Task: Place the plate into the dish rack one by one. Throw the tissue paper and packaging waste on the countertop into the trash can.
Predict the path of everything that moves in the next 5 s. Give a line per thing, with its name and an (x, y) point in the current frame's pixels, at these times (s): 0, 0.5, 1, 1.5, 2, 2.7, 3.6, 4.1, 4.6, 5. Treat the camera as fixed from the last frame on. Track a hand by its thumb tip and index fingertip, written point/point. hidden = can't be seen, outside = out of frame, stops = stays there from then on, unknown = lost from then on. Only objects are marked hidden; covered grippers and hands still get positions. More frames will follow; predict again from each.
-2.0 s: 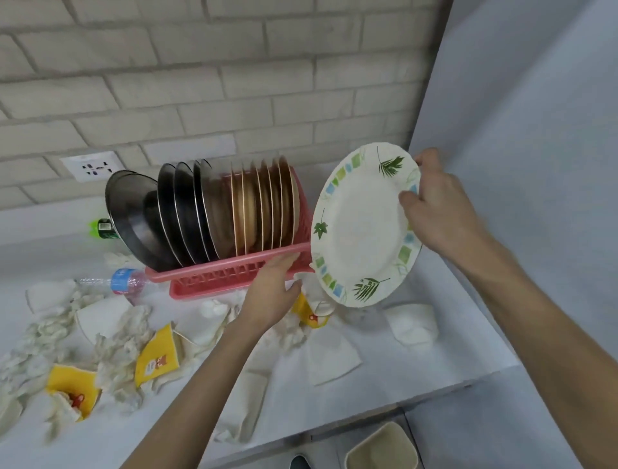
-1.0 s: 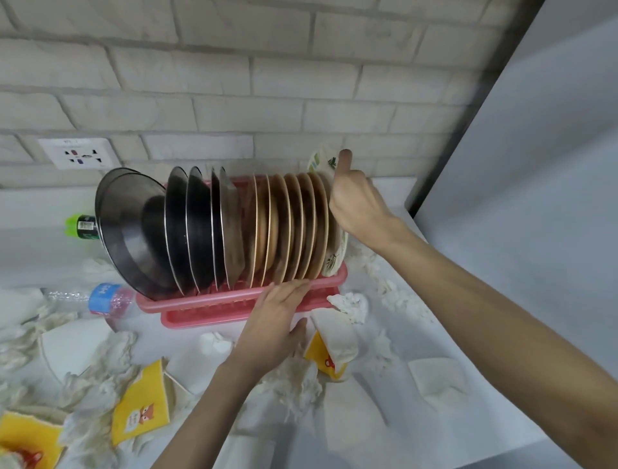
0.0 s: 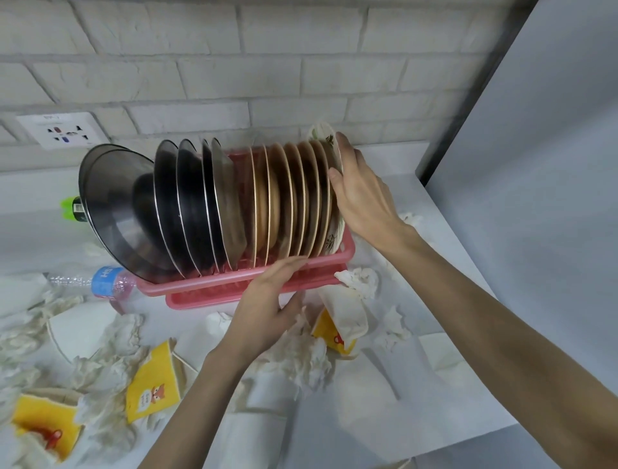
crushed white paper cup: (253, 440) (253, 440) (253, 440) (253, 440) (264, 445) outside outside outside outside outside
flattened white paper cup: (362, 389) (362, 389) (362, 389) (362, 389) (362, 389) (362, 389) (356, 395) outside outside outside
left hand: (302, 289)/(308, 256) (260, 307)/(271, 293) outside outside outside/(261, 443) outside outside outside outside outside
right hand: (334, 165)/(340, 130) (371, 244)/(363, 232) outside outside outside outside (352, 394)/(367, 395) outside outside outside

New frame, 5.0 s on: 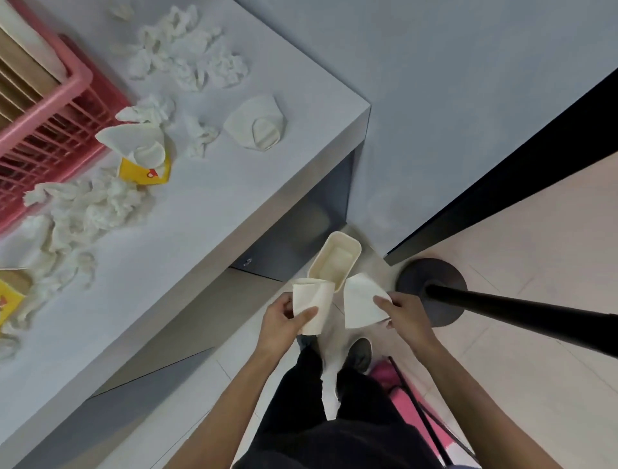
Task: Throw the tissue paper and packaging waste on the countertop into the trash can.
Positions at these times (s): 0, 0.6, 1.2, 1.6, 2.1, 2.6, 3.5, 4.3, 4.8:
crushed white paper cup: (312, 305) (322, 278) (340, 260) stops
flattened white paper cup: (365, 301) (352, 298) (343, 293) (340, 293) (338, 274) (341, 268) (344, 264) stops
left hand: (316, 311)/(305, 295) (323, 282)/(316, 275) (335, 262)/(334, 256) (323, 261)/(329, 256) (318, 264)/(326, 249) (320, 266)/(325, 254) (321, 296)/(331, 296) (216, 276)/(228, 273) (163, 161)/(170, 147)
right hand: (378, 301)/(381, 313) (360, 298)/(358, 303) (349, 292)/(347, 293) (346, 292)/(345, 293) (347, 275)/(346, 274) (340, 279)/(340, 273) (354, 310)/(348, 308) (284, 279)/(271, 280) (264, 140)/(270, 124)

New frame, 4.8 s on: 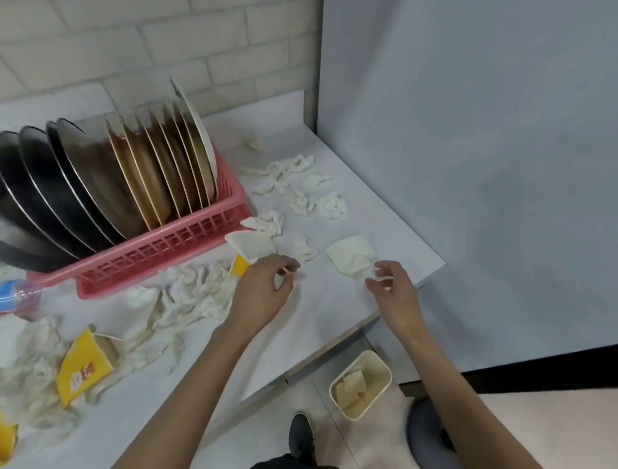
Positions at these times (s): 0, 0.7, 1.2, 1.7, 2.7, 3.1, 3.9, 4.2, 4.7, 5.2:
crushed white paper cup: (251, 245) (264, 255) (274, 256) (313, 285) (350, 456) (353, 420) (355, 396) (356, 399) (350, 403) (348, 398)
crushed white paper cup: (352, 255) (352, 261) (352, 268) (370, 305) outside (396, 445) (374, 429) (376, 425) (377, 404) (371, 382)
left hand: (289, 276)/(299, 268) (261, 255)/(245, 227) (272, 247)/(262, 222) (312, 280)/(307, 268) (347, 451)/(347, 432) (350, 415)/(349, 403) (352, 391)/(351, 384) (351, 393)/(352, 387) (351, 396)/(350, 382) (347, 420)/(342, 414)
right hand: (369, 278)/(375, 265) (353, 261)/(365, 253) (363, 269)/(365, 265) (383, 309)/(382, 302) outside (397, 456)/(407, 458) (376, 436)/(380, 433) (378, 430)/(381, 428) (379, 410)/(383, 405) (377, 388)/(380, 388)

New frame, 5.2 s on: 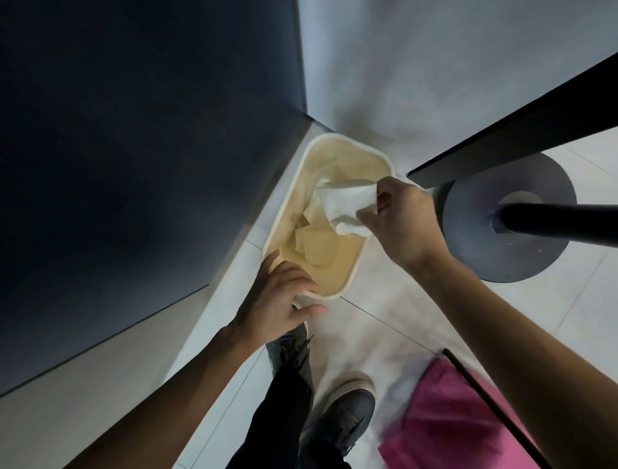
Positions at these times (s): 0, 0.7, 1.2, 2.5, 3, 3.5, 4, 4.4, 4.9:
crushed white paper cup: (347, 205) (334, 198) (331, 204) stops
left hand: (325, 304)/(312, 293) (334, 300)/(321, 295) (322, 304)/(327, 306) unknown
right hand: (368, 209)/(376, 208) (339, 198)/(338, 192) (400, 243)/(379, 229) unknown

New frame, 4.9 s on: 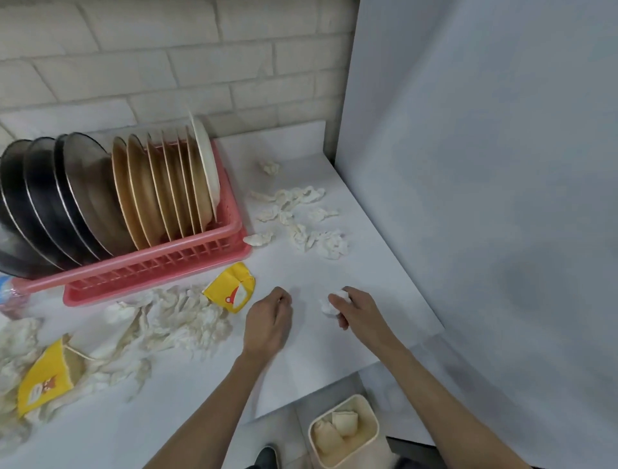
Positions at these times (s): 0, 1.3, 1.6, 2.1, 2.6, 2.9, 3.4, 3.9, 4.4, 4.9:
small crumpled white tissue: hidden hidden outside (339, 461) (330, 438) hidden hidden hidden hidden hidden
crumpled white tissue wad: (332, 304) hidden hidden outside outside (348, 461) (351, 420) (351, 413) stops
left hand: (283, 303)/(289, 306) (361, 413)/(354, 439) outside outside (333, 447)/(338, 441) (323, 446)/(333, 431) (325, 443)/(334, 439) (337, 442)/(342, 446) outside outside
right hand: (331, 297)/(341, 312) (384, 437)/outside outside outside outside (353, 458)/(352, 463) (361, 425)/(360, 431) (362, 457)/(357, 457) outside outside

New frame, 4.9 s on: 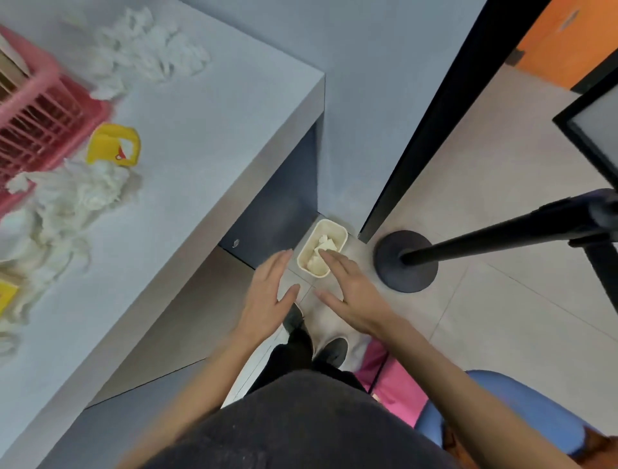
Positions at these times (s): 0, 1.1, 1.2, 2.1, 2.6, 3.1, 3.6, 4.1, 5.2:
crushed yellow paper cup: (113, 145) (113, 145) (113, 145) (124, 120) (67, 143) (103, 139) (162, 153) (195, 167) (303, 257)
left hand: (295, 282)/(292, 250) (75, 231)/(84, 211) (73, 183)/(83, 166) (125, 122)/(120, 92) (68, 142)/(59, 110) (100, 125)/(99, 98) (134, 127)/(157, 124) (193, 153)/(199, 155) (294, 259)/(300, 249)
right hand: (317, 289)/(321, 252) (161, 237)/(155, 208) (167, 227)/(163, 199) (184, 142)/(185, 146) (117, 97)/(102, 81) (161, 118)/(145, 121) (185, 135)/(199, 140) (224, 149)/(248, 145) (348, 265)/(337, 261)

